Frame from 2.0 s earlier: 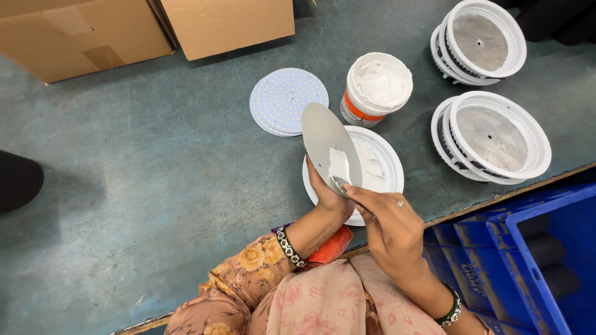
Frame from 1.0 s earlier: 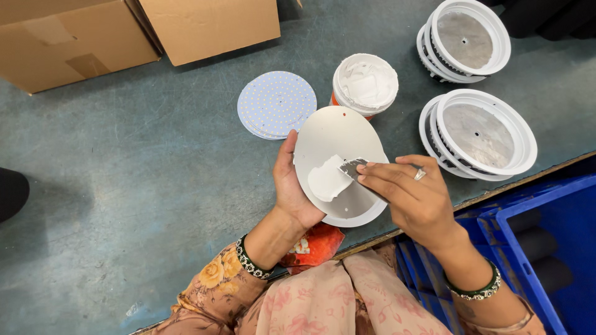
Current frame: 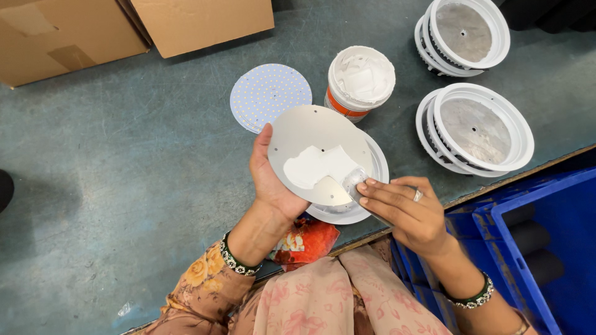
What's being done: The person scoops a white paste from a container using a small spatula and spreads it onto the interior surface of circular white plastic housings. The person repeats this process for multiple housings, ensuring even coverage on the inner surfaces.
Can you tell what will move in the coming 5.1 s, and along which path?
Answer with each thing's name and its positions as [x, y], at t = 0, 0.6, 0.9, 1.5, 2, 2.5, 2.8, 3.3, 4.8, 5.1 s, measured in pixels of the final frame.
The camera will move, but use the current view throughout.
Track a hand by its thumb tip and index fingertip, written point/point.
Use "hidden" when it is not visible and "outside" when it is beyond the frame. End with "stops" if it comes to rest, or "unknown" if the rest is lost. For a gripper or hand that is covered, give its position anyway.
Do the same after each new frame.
round LED board with metal back: [322, 153] [324, 151] [315, 146] [318, 147] [309, 143] [304, 140] [304, 135] [315, 140] [333, 162] [332, 161]
small flat metal spatula: [359, 188] [352, 161] [354, 185] [357, 164] [362, 189] [344, 162] [341, 170] [366, 183] [357, 162] [362, 141]
left hand: [268, 125]/[307, 114] [277, 122]/[319, 114] [264, 119]/[307, 106] [268, 117]/[311, 108] [261, 120]/[296, 104] [272, 138]/[296, 121] [270, 130]/[297, 110] [271, 120]/[307, 103] [305, 144]/[337, 139] [290, 133]/[329, 126]
right hand: [377, 201]/[364, 196] [383, 166]/[361, 163] [376, 190]/[358, 189] [391, 168]/[366, 167] [386, 193]/[369, 192] [348, 166]/[339, 154] [348, 178]/[338, 163] [384, 195]/[369, 182] [359, 168]/[355, 155] [377, 151]/[369, 142]

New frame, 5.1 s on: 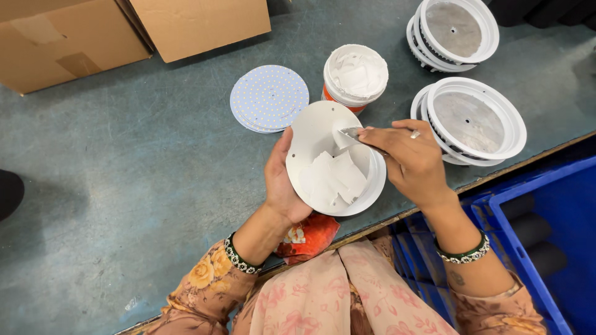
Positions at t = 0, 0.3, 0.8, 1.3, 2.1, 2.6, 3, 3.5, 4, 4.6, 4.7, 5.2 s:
round LED board with metal back: [329, 156] [324, 154] [314, 148] [329, 159] [327, 163] [329, 161] [335, 161] [333, 161] [325, 159] [324, 158] [323, 159] [318, 153]
small flat metal spatula: [358, 135] [355, 144] [355, 190] [356, 148] [323, 163] [348, 150] [368, 125] [370, 139] [340, 156] [342, 130] [339, 133] [307, 153]
left hand: [287, 130]/[325, 122] [280, 131]/[318, 123] [268, 124]/[307, 111] [289, 139]/[326, 132] [292, 143]/[327, 139] [295, 146]/[331, 137] [297, 146]/[333, 133] [296, 146]/[332, 134] [294, 142]/[331, 135] [308, 147]/[338, 139] [306, 144]/[337, 137] [279, 134]/[323, 128]
right hand: [372, 144]/[364, 136] [370, 152]/[362, 147] [381, 202]/[361, 194] [373, 156]/[360, 149] [332, 181]/[323, 165] [352, 156]/[348, 144] [368, 130]/[368, 118] [369, 143]/[367, 130] [342, 161]/[337, 147] [338, 134]/[339, 120] [335, 137]/[333, 123] [321, 171]/[309, 155]

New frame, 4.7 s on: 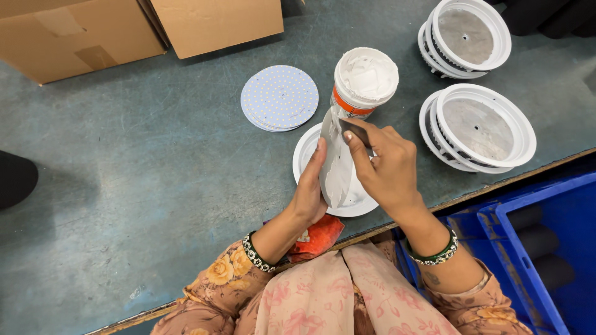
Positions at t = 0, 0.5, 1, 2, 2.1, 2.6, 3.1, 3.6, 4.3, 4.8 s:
round LED board with metal back: [334, 156] [329, 151] [311, 153] [312, 150] [311, 151] [315, 151] [315, 148] [318, 151] stops
small flat metal spatula: [352, 130] [320, 148] [388, 72] [389, 85] [389, 84] [309, 127] [333, 127] [338, 143] [344, 138] [328, 134]
left hand: [318, 141]/[349, 136] [292, 130]/[335, 126] [262, 125]/[311, 116] [260, 122]/[310, 116] [259, 123]/[310, 116] [265, 126]/[312, 121] [265, 125]/[316, 119] [268, 128]/[319, 122] [283, 127]/[328, 122] [283, 128]/[326, 123]
right hand: [348, 134]/[347, 120] [333, 167]/[322, 150] [396, 76]/[389, 71] [389, 88]/[381, 79] [392, 90]/[385, 82] [326, 146]/[311, 133] [346, 136]/[335, 123] [357, 154]/[340, 142] [351, 146]/[342, 134] [338, 144]/[329, 129]

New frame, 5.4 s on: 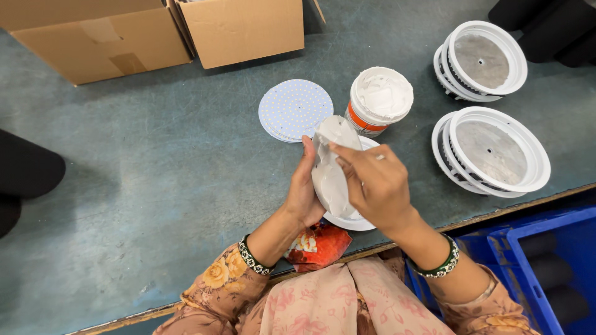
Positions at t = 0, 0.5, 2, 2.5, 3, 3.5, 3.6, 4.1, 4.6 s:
round LED board with metal back: [336, 167] [339, 163] [335, 156] [330, 153] [336, 152] [333, 152] [333, 151] [321, 150] [324, 147]
small flat metal spatula: [331, 146] [334, 149] [327, 174] [337, 189] [348, 203] [373, 183] [365, 181] [376, 195] [359, 186]
left hand: [301, 136]/[346, 137] [300, 133]/[348, 134] [286, 134]/[341, 130] [284, 132]/[334, 126] [287, 127]/[334, 121] [281, 130]/[325, 121] [280, 132]/[322, 121] [268, 131]/[311, 121] [277, 130]/[317, 119]
right hand: [345, 162]/[334, 145] [352, 162]/[340, 147] [352, 186]/[336, 174] [362, 201]/[342, 193] [369, 219]/[355, 211] [400, 196]/[379, 187] [385, 196]/[367, 187] [396, 207]/[377, 200] [384, 197]/[364, 187]

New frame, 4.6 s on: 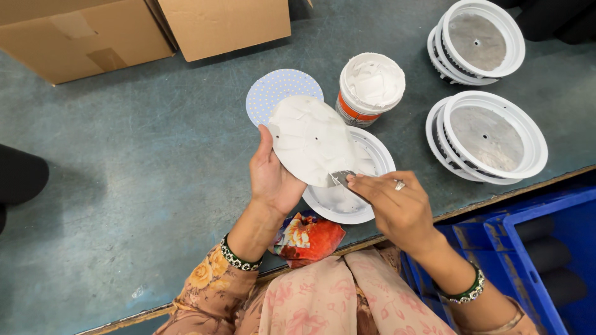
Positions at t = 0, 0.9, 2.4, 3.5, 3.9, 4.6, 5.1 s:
round LED board with metal back: [312, 140] [319, 141] [317, 143] [311, 144] [327, 154] [329, 156] [329, 150]
small flat metal spatula: [348, 180] [358, 164] [362, 183] [380, 170] [384, 142] [350, 144] [368, 128]
left hand: [261, 125]/[303, 111] [269, 129]/[310, 114] [263, 126]/[306, 113] [260, 135]/[302, 120] [289, 155]/[322, 140] [297, 155]/[316, 123] [282, 138]/[323, 126]
right hand: [375, 190]/[353, 181] [375, 169]/[361, 162] [388, 190]/[367, 184] [393, 180]/[381, 168] [387, 144]/[386, 131] [352, 162]/[349, 146] [379, 141]/[371, 129]

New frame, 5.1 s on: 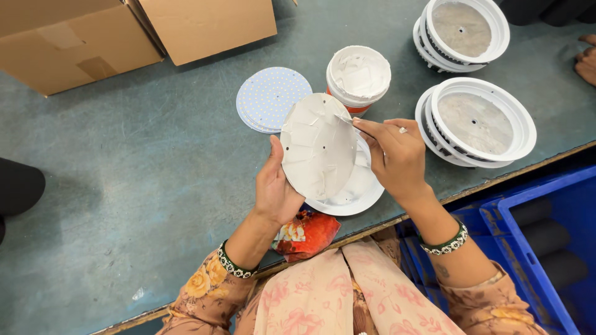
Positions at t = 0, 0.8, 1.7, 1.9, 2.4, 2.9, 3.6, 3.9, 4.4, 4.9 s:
round LED board with metal back: [319, 147] [313, 144] [342, 167] stops
small flat metal spatula: [354, 123] [381, 182] [430, 184] [439, 185] [437, 185] [493, 217] [482, 196] [493, 199] [485, 196] [483, 194]
left hand: [272, 137]/[311, 124] [274, 120]/[307, 114] [361, 203]/[368, 177] [303, 167]/[309, 153] [330, 247]/[326, 240] [378, 262]/[382, 259] unknown
right hand: [366, 134]/[357, 124] [392, 192]/[387, 184] [435, 190]/[439, 180] [442, 189]/[445, 183] [440, 188]/[443, 183] [500, 220]/[502, 212] [489, 203]/[491, 198] [495, 205]/[496, 201] [490, 201]/[493, 194] [489, 198]/[489, 192]

